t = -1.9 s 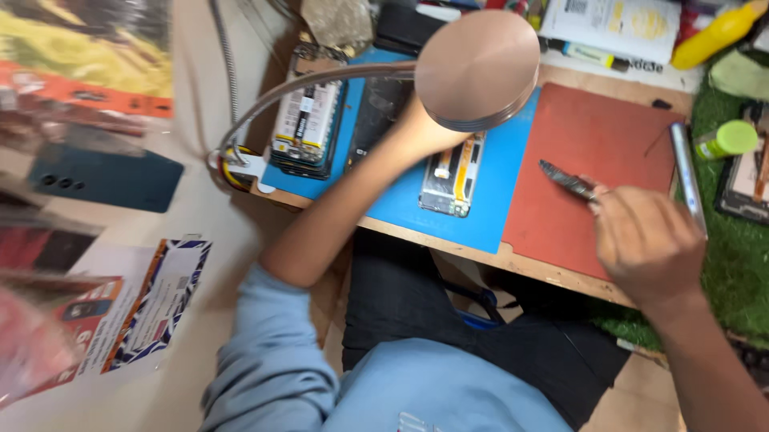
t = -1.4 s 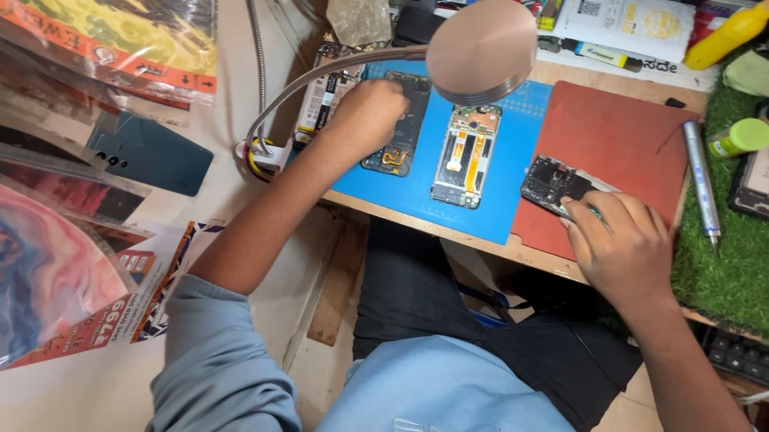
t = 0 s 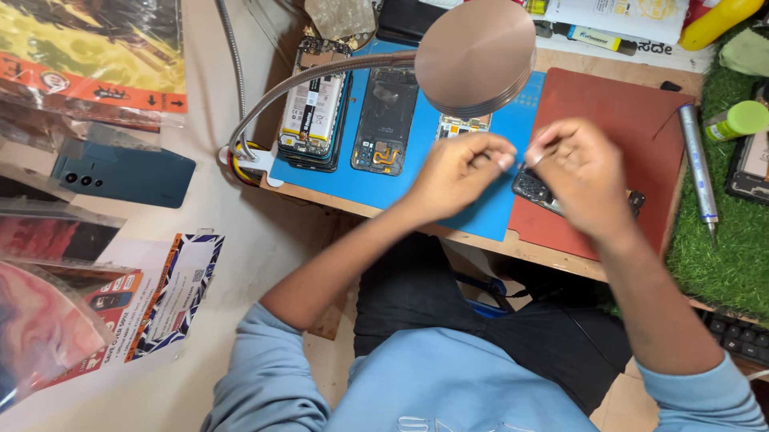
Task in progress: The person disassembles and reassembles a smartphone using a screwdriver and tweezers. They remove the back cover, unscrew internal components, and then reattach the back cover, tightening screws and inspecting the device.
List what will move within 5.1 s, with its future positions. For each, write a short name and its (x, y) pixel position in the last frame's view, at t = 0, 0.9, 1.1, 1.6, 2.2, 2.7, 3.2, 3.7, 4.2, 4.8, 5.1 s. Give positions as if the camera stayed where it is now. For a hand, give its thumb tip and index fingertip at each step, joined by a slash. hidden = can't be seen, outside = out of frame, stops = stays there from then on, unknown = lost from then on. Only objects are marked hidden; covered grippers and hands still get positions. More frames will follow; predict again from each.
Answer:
left hand: (497, 157)/(500, 153) (372, 95)/(371, 79) (374, 90)/(372, 77) (374, 89)/(374, 79) (366, 99)/(373, 81) (500, 100)/(514, 89) (575, 108)/(567, 104) (538, 128)/(524, 131) (338, 267)/(342, 285) (326, 273)/(329, 281) (334, 277)/(331, 272)
right hand: (535, 154)/(543, 138) (452, 89)/(449, 80) (413, 82)/(406, 75) (402, 69)/(391, 63) (403, 66)/(400, 61) (593, 98)/(593, 95) (615, 120)/(615, 115) (622, 114)/(627, 112) (629, 115)/(629, 111) (633, 119)/(628, 113) (664, 107)/(666, 106)

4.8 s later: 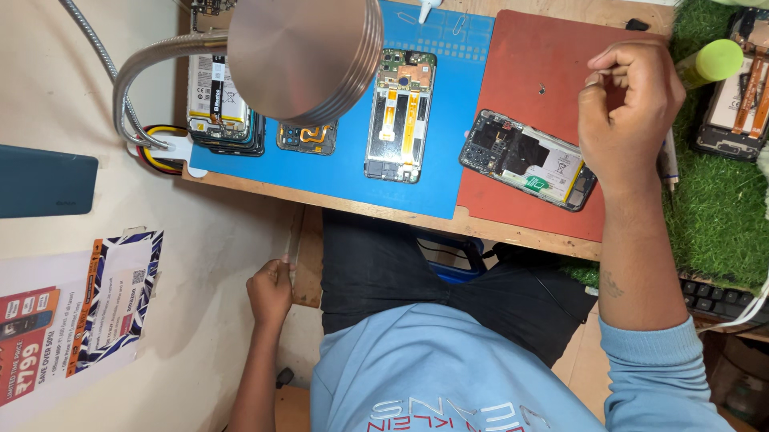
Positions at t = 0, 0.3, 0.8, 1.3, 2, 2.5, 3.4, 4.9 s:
left hand: (287, 261)/(292, 268) (296, 264)/(292, 259) (286, 261)/(290, 254) (293, 240)/(285, 226) (309, 100)/(309, 74) (327, 77)/(330, 51) (337, 55)/(337, 26) (296, 88)/(302, 64)
right hand: (607, 81)/(600, 76) (645, 65)/(645, 66) (751, 68)/(750, 51) (731, 71)/(746, 49) (726, 65)/(718, 57) (723, 71)/(706, 60) (721, 74)/(726, 62) (719, 75)/(693, 70)

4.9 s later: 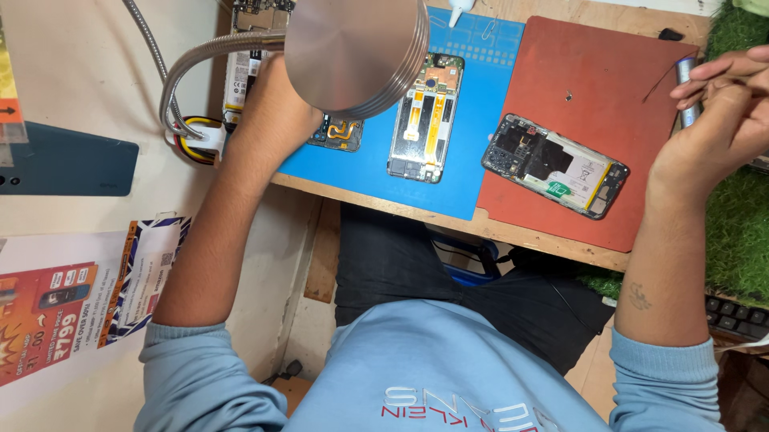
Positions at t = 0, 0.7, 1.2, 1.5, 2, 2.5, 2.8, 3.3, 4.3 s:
silver electric screwdriver with blue cap: (688, 114) (688, 114) (688, 114) (688, 114) (688, 114) (688, 114) (688, 114) (743, 107) outside
left hand: (316, 89)/(323, 66) (351, 85)/(355, 69) (371, 72)/(375, 60) (364, 74)/(367, 64) (348, 81)/(348, 75) (364, 68)/(362, 66) (452, 81)/(454, 78) (560, 73)/(570, 67) (534, 110)/(534, 133)
right hand: (737, 85)/(709, 80) (737, 85)/(720, 73) (747, 83)/(742, 69) (752, 82)/(749, 67) (745, 83)/(721, 79) (750, 85)/(747, 69) (725, 81)/(722, 70) (711, 116)/(715, 119) (746, 188)/(729, 185)

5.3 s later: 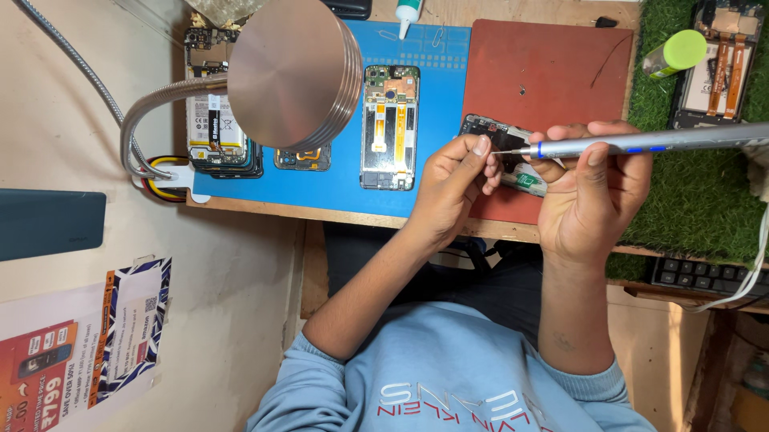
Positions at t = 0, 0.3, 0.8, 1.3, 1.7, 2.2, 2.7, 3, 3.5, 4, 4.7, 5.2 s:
silver electric screwdriver with blue cap: (649, 143) (663, 144) (663, 142) (524, 89) (460, 65) (475, 51) (478, 55) (472, 55) (458, 66) (448, 82) (474, 77) (611, 65)
left hand: (482, 141)/(491, 164) (483, 142)/(492, 163) (482, 142)/(495, 162) (496, 192)/(476, 163) (494, 188)/(468, 153) (500, 192)/(472, 161) (503, 197)/(475, 164) (503, 196)/(474, 165) (502, 195)/(473, 166) (440, 179)/(434, 156) (438, 183)/(430, 159) (484, 185)/(451, 139)
right hand: (596, 147)/(595, 133) (594, 145)/(593, 133) (597, 143)/(593, 132) (522, 113)/(534, 102) (497, 99)/(507, 87) (502, 96)/(513, 80) (506, 97)/(517, 86) (505, 97)/(516, 83) (496, 104)/(505, 87) (486, 111)/(491, 103) (483, 113)/(484, 104) (616, 100)/(613, 91)

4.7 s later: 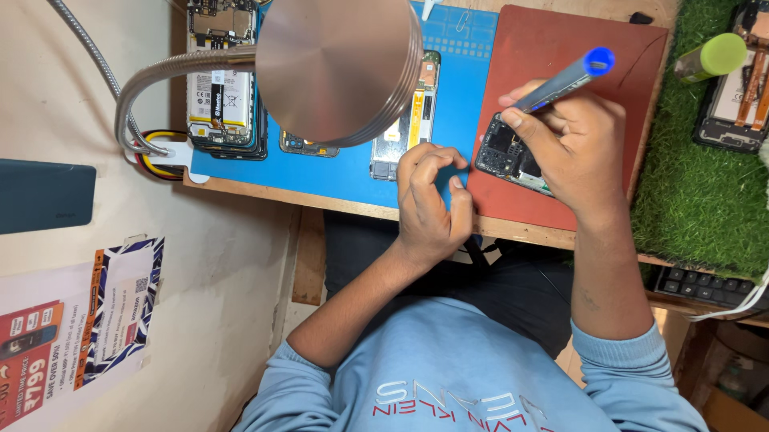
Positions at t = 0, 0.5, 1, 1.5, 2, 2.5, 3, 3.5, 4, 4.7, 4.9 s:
silver electric screwdriver with blue cap: (559, 85) (682, 105) (688, 145) (694, 136) (686, 62) (689, 57) (687, 56) (687, 54) (665, 106) (596, 189) (598, 191)
left hand: (453, 180)/(449, 156) (500, 186)/(472, 136) (512, 189)/(462, 126) (513, 193)/(463, 123) (507, 187)/(456, 129) stops
right hand: (507, 111)/(509, 101) (647, 108)/(643, 99) (678, 156)/(672, 138) (666, 134)/(672, 120) (616, 67)/(634, 50) (628, 60)/(647, 42) (625, 62)/(642, 45) (623, 60)/(637, 44) (603, 107)/(616, 80) (540, 178)/(551, 163) (540, 182)/(553, 166)

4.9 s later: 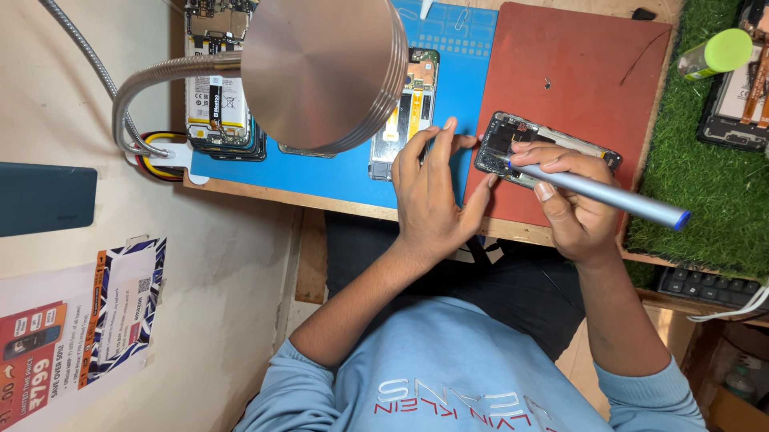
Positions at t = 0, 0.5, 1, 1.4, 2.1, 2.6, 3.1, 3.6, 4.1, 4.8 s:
silver electric screwdriver with blue cap: (597, 191) (612, 197) (610, 198) (615, 196) (613, 191) (613, 181) (614, 160) (584, 141) (546, 140) (529, 135)
left hand: (488, 178)/(449, 121) (477, 169)/(458, 119) (474, 168)/(462, 119) (480, 169)/(462, 119) (477, 168)/(461, 119) (478, 167)/(462, 119) (489, 176)/(455, 115) (493, 181)/(451, 113) (491, 179)/(452, 113) (499, 180)/(470, 125)
right hand: (538, 181)/(551, 165) (548, 188)/(561, 171) (547, 190)/(559, 174) (549, 189)/(561, 173) (547, 187)/(559, 168) (544, 181)/(554, 158) (541, 167)/(539, 150) (524, 159)/(530, 128) (504, 160)/(499, 139) (496, 158)/(492, 138)

